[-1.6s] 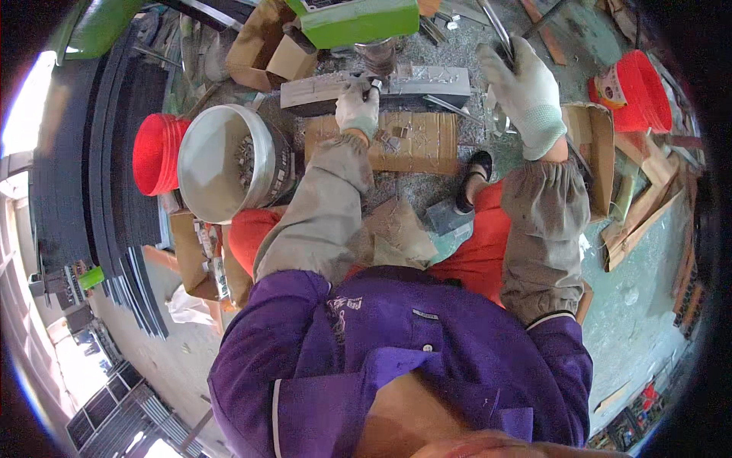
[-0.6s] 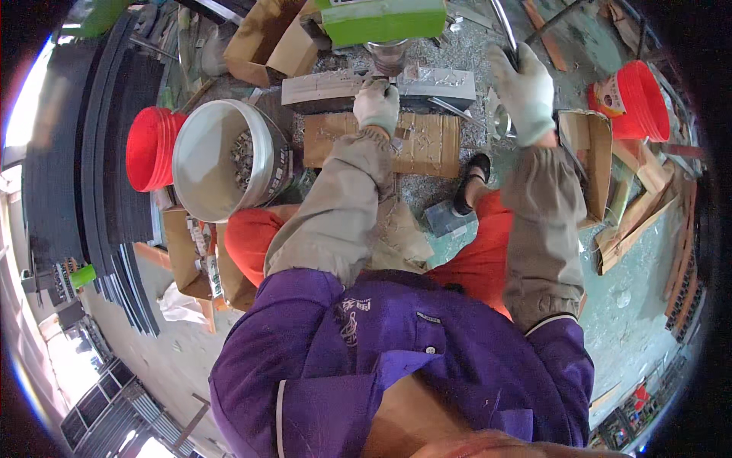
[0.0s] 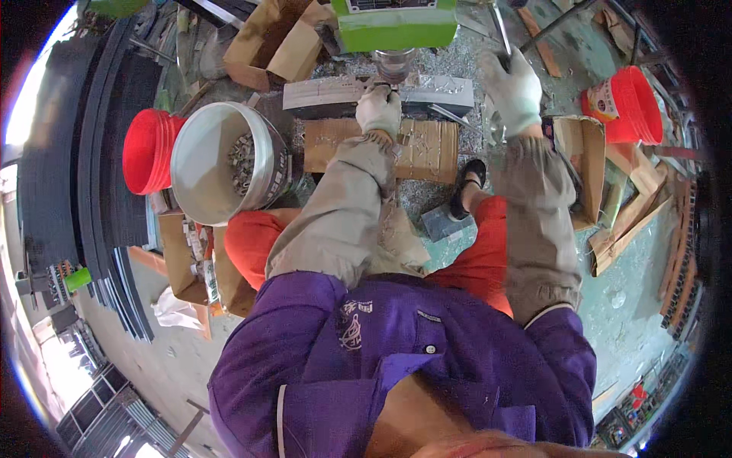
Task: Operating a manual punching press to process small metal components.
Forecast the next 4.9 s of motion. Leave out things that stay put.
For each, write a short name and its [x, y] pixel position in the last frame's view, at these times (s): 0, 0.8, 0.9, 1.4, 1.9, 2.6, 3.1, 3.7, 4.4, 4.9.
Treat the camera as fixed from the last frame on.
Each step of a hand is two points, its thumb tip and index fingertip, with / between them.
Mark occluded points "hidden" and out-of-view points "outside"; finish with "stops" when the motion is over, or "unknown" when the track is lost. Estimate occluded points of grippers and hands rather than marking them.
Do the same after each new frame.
chrome press lever with black grip: [502, 32] [531, 30] [531, 30] hidden hidden [518, 62] [509, 45] [513, 43] [497, 26] [517, 37]
small metal bracket: hidden hidden hidden hidden [393, 138] [388, 122] [377, 87] [392, 87] stops
left hand: [394, 92]/[390, 92] [207, 202]/[201, 199] [201, 235]/[198, 234] [209, 223]/[202, 214] [397, 142]/[390, 137] [394, 123]/[387, 122] [379, 89]/[370, 90] [391, 93]/[384, 93] [393, 93]/[388, 93] [396, 92]/[390, 91]
right hand: [489, 51]/[501, 54] [520, 59]/[522, 55] [511, 56]/[521, 52] [525, 61]/[520, 58] [504, 69]/[520, 69] [497, 69]/[519, 69] [493, 67]/[512, 70] [502, 69]/[514, 74] [483, 40]/[491, 47] [499, 65]/[518, 73]

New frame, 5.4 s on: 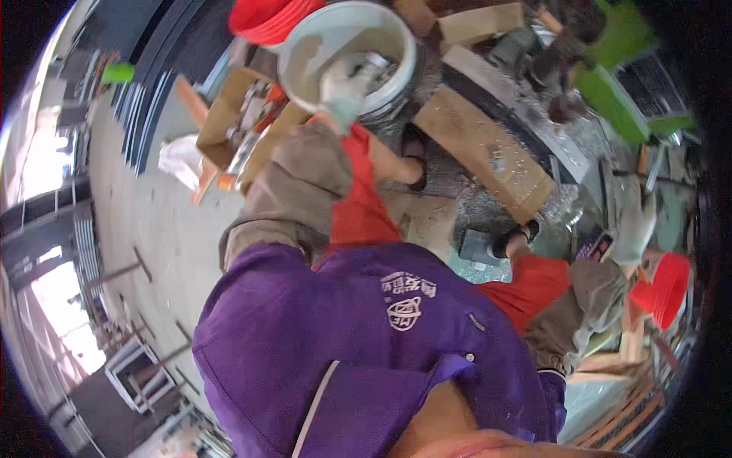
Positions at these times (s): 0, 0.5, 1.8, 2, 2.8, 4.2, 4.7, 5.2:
chrome press lever with black grip: [653, 172] hidden hidden [639, 185] [638, 174] stops
small metal bracket: [498, 164] [498, 164] [509, 144] [516, 137] [514, 136] [535, 115] [539, 121] [541, 124]
left hand: [381, 67]/[376, 65] [282, 107]/[279, 102] [500, 140]/[496, 132] [506, 129]/[506, 125] [498, 129]/[505, 127] [524, 116]/[513, 111] [529, 123]/[521, 120] [531, 125]/[520, 120]
right hand: [633, 186]/[638, 186] [640, 190]/[645, 189] [632, 179]/[639, 192] [631, 178]/[637, 193] [625, 167]/[630, 184] [625, 173]/[630, 189] stops

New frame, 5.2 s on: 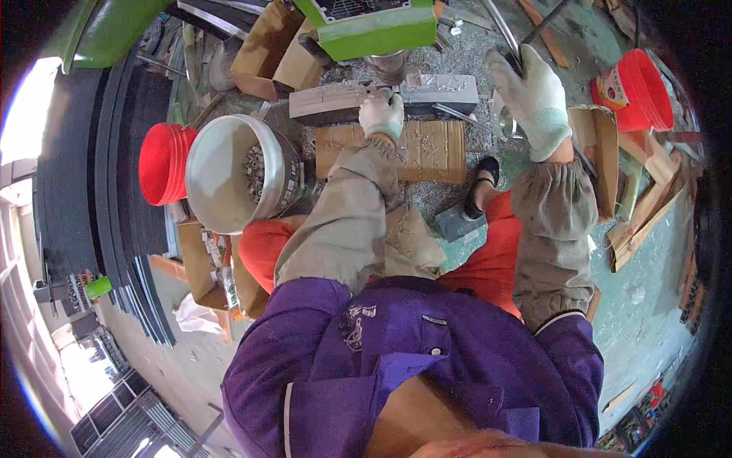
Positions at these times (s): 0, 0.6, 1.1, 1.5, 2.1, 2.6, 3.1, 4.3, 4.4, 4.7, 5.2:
chrome press lever with black grip: [504, 33] [489, 22] [510, 29] [507, 28] [515, 16] [506, 26] hidden [500, 38] stops
small metal bracket: [396, 90] [394, 91] [396, 87] [393, 139] hidden hidden hidden hidden hidden hidden hidden
small metal bracket: [401, 158] [401, 158] [401, 158] [401, 158] [401, 158] [400, 151] [399, 145] [376, 93] [377, 92] [379, 92] [386, 90]
left hand: [398, 95]/[388, 98] [395, 96]/[387, 96] [398, 94]/[391, 96] [405, 137]/[397, 139] [221, 254]/[218, 251] [262, 200]/[258, 189] [397, 156]/[399, 150] [371, 88]/[375, 90] [371, 87]/[376, 90] [379, 99]/[371, 97] [390, 96]/[381, 96]
right hand: [490, 57]/[512, 63] [476, 34]/[489, 38] [495, 57]/[517, 62] [497, 53]/[510, 54] [505, 43]/[510, 40] [496, 50]/[514, 42] [494, 57]/[513, 56] [484, 56]/[509, 57] stops

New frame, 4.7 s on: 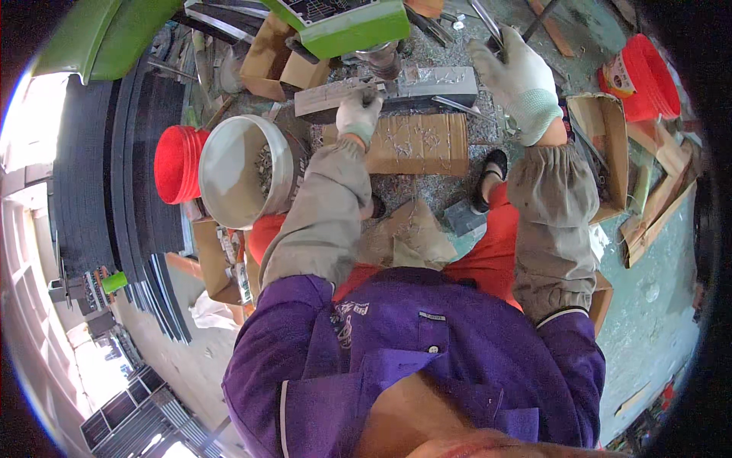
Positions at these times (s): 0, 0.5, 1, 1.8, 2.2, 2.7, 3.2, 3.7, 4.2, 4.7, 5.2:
chrome press lever with black grip: [489, 24] [487, 22] [492, 24] [480, 10] [494, 10] [498, 5] outside outside [502, 19] hidden hidden
small metal bracket: [380, 88] [387, 86] [394, 86] [399, 90] [400, 84] [311, 178] hidden hidden hidden hidden hidden
left hand: [380, 95]/[373, 93] [390, 91]/[383, 92] [397, 91]/[390, 88] [399, 91]/[392, 92] [401, 87]/[395, 92] [311, 175]/[312, 172] [238, 256]/[241, 255] [234, 240]/[232, 236] [337, 190]/[344, 183] [374, 160]/[381, 160] [356, 139]/[364, 136]
right hand: [472, 43]/[499, 43] [472, 46]/[498, 44] [473, 46]/[498, 45] [462, 23]/[478, 26] [484, 43]/[509, 39] [494, 34]/[511, 33] [509, 21]/[530, 13] [497, 21]/[521, 10] [484, 37]/[509, 29] [481, 50]/[499, 44] [479, 51]/[499, 41]

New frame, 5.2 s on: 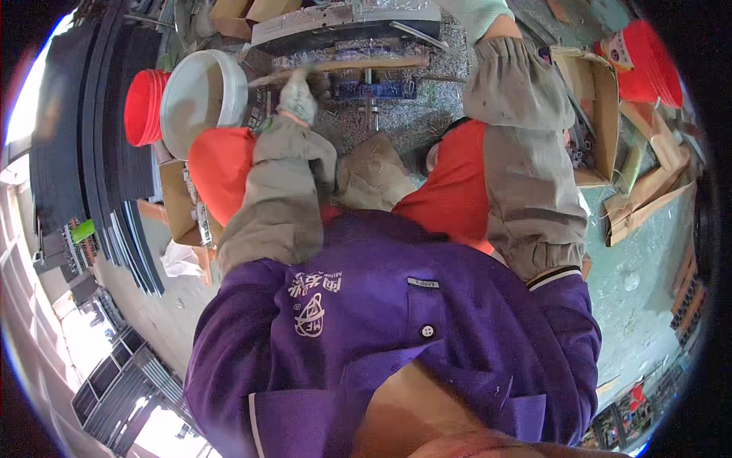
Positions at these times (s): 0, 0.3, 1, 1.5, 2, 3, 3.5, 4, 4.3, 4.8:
flat cardboard sheet: [340, 68] [305, 71] [323, 92] [326, 89] [333, 71] [355, 70] [353, 68] [327, 71] stops
left hand: [307, 68]/[317, 66] [271, 74]/[282, 72] [315, 97]/[324, 96] [329, 108]/[334, 108] [342, 92]/[344, 90] [347, 96]/[355, 94] [363, 89]/[364, 89] [376, 97]/[377, 98] [218, 88]/[222, 84] [229, 96]/[225, 93]

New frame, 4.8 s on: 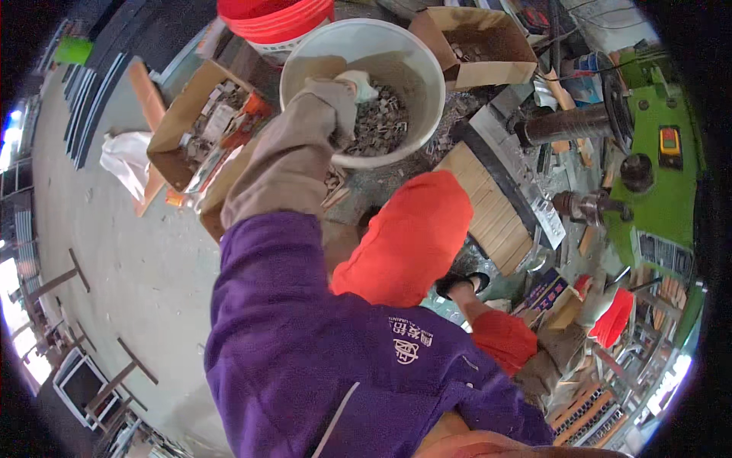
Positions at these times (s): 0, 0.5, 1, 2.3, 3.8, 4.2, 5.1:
chrome press lever with black grip: [618, 278] hidden hidden hidden hidden hidden [608, 262]
handful of small metal brackets: hidden hidden hidden hidden hidden [365, 124] [491, 215]
left hand: [375, 97]/[368, 84] [388, 101]/[376, 79] [383, 140]/[394, 114] [383, 143]/[376, 135] [370, 153]/[374, 154] [370, 113]/[364, 106] [502, 217]/[501, 212]
right hand: [602, 269]/[605, 272] [606, 289]/[603, 294] [609, 275]/[605, 285] [607, 284]/[601, 290] [604, 286]/[606, 284] [603, 285]/[602, 286] [597, 259]/[596, 261]

